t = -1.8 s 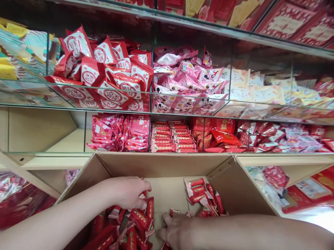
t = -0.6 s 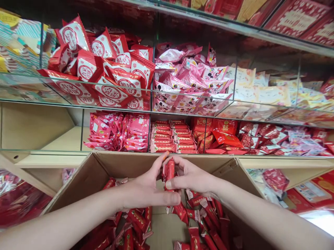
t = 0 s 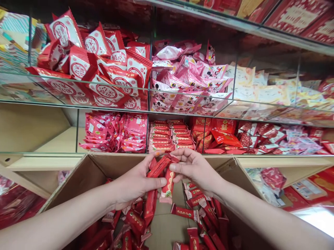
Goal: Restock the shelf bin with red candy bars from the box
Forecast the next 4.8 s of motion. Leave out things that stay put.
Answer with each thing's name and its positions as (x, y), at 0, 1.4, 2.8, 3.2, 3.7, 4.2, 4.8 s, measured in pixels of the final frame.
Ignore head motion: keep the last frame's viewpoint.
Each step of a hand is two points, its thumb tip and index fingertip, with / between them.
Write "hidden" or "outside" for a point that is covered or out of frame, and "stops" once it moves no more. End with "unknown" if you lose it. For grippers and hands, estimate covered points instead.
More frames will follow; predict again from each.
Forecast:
red candy bar: (168, 184) (170, 159) (161, 132) (160, 132) (160, 132) hidden hidden
red candy bar: (159, 168) (147, 153) (163, 190) (163, 192) (163, 192) (157, 174) (167, 156)
red candy bar: hidden hidden (153, 180) (154, 181) (155, 181) (149, 166) (145, 157)
red candy bar: (150, 203) (138, 183) hidden hidden hidden hidden hidden
left hand: (170, 181)/(166, 155) (157, 161)/(154, 148) (148, 191)/(168, 180) (148, 194)/(167, 183) (151, 195)/(167, 183) (164, 183)/(158, 169) (159, 153)/(155, 155)
right hand: (171, 167)/(173, 157) (178, 165)/(175, 153) (163, 135)/(163, 131) (163, 133)/(164, 130) (163, 131)/(165, 132) (161, 182)/(151, 173) (177, 150)/(174, 164)

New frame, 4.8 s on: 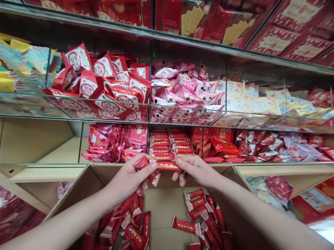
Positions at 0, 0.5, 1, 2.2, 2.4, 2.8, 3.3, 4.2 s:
red candy bar: (167, 166) (172, 156) (162, 145) hidden hidden hidden hidden hidden
red candy bar: (146, 167) (149, 173) (154, 180) (160, 164) (164, 161) (167, 160) (166, 188) (169, 144)
red candy bar: hidden hidden hidden (132, 203) (130, 196) (131, 197) (158, 206) (125, 195)
left hand: (159, 163)/(155, 165) (161, 168)/(157, 173) (165, 182)/(160, 186) (156, 159)/(158, 161) (154, 156)/(154, 158) (154, 157)/(150, 162) (171, 195)/(171, 200) (151, 156)/(147, 153)
right hand: (176, 160)/(174, 174) (181, 158)/(177, 153) (164, 146)/(165, 145) (171, 168)/(170, 166) (177, 160)/(175, 159) (183, 154)/(183, 155) (171, 180)/(169, 184) (173, 152)/(171, 147)

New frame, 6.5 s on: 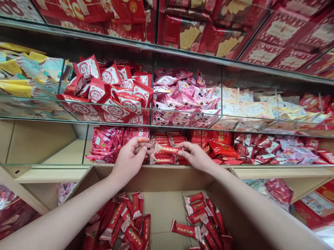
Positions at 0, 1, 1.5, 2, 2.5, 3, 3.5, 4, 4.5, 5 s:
red candy bar: (168, 149) (163, 160) (163, 160) (163, 160) (163, 160) hidden hidden hidden hidden hidden
red candy bar: hidden hidden hidden hidden (180, 192) (182, 180) (178, 176) (176, 170) (175, 177) (172, 203)
red candy bar: hidden hidden hidden hidden (172, 200) (165, 177) (157, 169) (150, 163) (156, 168) (164, 176)
left hand: (148, 146)/(149, 142) (155, 161)/(160, 163) (169, 204)/(179, 211) (168, 210)/(176, 217) (187, 213)/(179, 174) (181, 190)/(179, 185) (173, 181)/(168, 174) (168, 171)/(163, 172) (167, 176)/(168, 179) (180, 185)/(179, 187)
right hand: (179, 151)/(175, 148) (176, 155)/(171, 154) unknown

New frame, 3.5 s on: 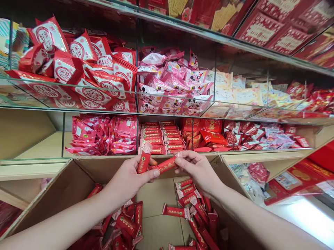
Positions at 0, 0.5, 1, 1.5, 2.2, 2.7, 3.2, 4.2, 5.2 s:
red candy bar: (166, 165) (164, 160) (163, 167) (159, 192) (161, 171) hidden hidden hidden hidden
red candy bar: (145, 160) (136, 154) (144, 159) (152, 167) (139, 154) (140, 157) (140, 161) (148, 168) (158, 150)
left hand: (161, 170)/(156, 164) (156, 161)/(151, 162) (155, 166)/(156, 169) (168, 175)/(167, 176) (156, 157)/(156, 157) (156, 159)/(154, 163) (154, 164)/(152, 168) (157, 173)/(156, 176) (141, 156)/(139, 159)
right hand: (177, 160)/(175, 160) (178, 161)/(176, 157) (178, 164)/(178, 165) (167, 175)/(167, 170) (165, 181)/(162, 171) (171, 130)/(173, 128) (169, 133)/(170, 130) (153, 150)/(158, 164) (175, 149)/(172, 144)

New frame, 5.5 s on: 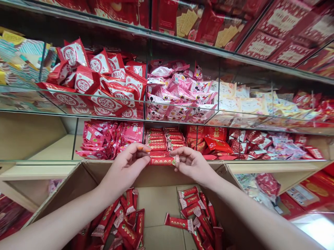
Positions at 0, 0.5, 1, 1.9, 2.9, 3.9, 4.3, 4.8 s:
red candy bar: (178, 223) (178, 223) (178, 223) (178, 223) hidden (194, 222) (175, 211) (171, 191)
red candy bar: (163, 160) (159, 173) (173, 140) (173, 141) hidden hidden hidden hidden
red candy bar: hidden hidden hidden hidden hidden (175, 220) (166, 216) (160, 186)
red candy bar: hidden hidden hidden hidden hidden (163, 198) (160, 193) (155, 176)
left hand: (149, 158)/(152, 152) (164, 179)/(156, 174) (162, 188)/(166, 188) (159, 219)/(167, 216) (145, 244)/(146, 232) (174, 186)/(163, 164) (174, 220)/(171, 183) (169, 200)/(166, 175)
right hand: (176, 168)/(171, 156) (163, 172)/(163, 169) (171, 146)/(171, 135) (173, 136)/(171, 136) outside (167, 199)/(161, 179) (166, 188)/(162, 179) (174, 185)/(173, 168)

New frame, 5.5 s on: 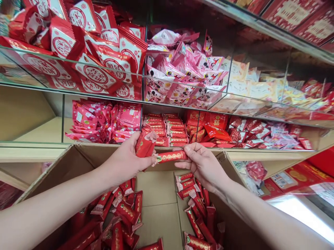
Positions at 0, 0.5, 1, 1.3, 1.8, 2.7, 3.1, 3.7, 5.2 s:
red candy bar: (170, 156) (163, 162) hidden hidden hidden hidden hidden hidden hidden
red candy bar: (150, 148) (148, 151) (146, 146) (144, 148) (160, 156) (164, 139) (156, 151) (156, 144) (171, 129)
red candy bar: (143, 142) (142, 146) (138, 141) (138, 143) (147, 152) (127, 132) (136, 144) (123, 131) (131, 137)
left hand: (160, 157)/(151, 143) (159, 162)/(152, 146) (154, 153)/(148, 140) (152, 154)/(148, 141) (165, 167)/(160, 151) (145, 140)/(143, 132) (161, 154)/(159, 143) (150, 140)/(147, 131) (149, 141)/(147, 138)
right hand: (185, 147)/(186, 152) (173, 168)/(168, 162) (183, 125)/(179, 125) (177, 127)/(176, 128) (154, 158)/(154, 149) (175, 131)/(179, 136) (161, 152)/(161, 143) (163, 154)/(161, 143) (167, 125)/(170, 127)

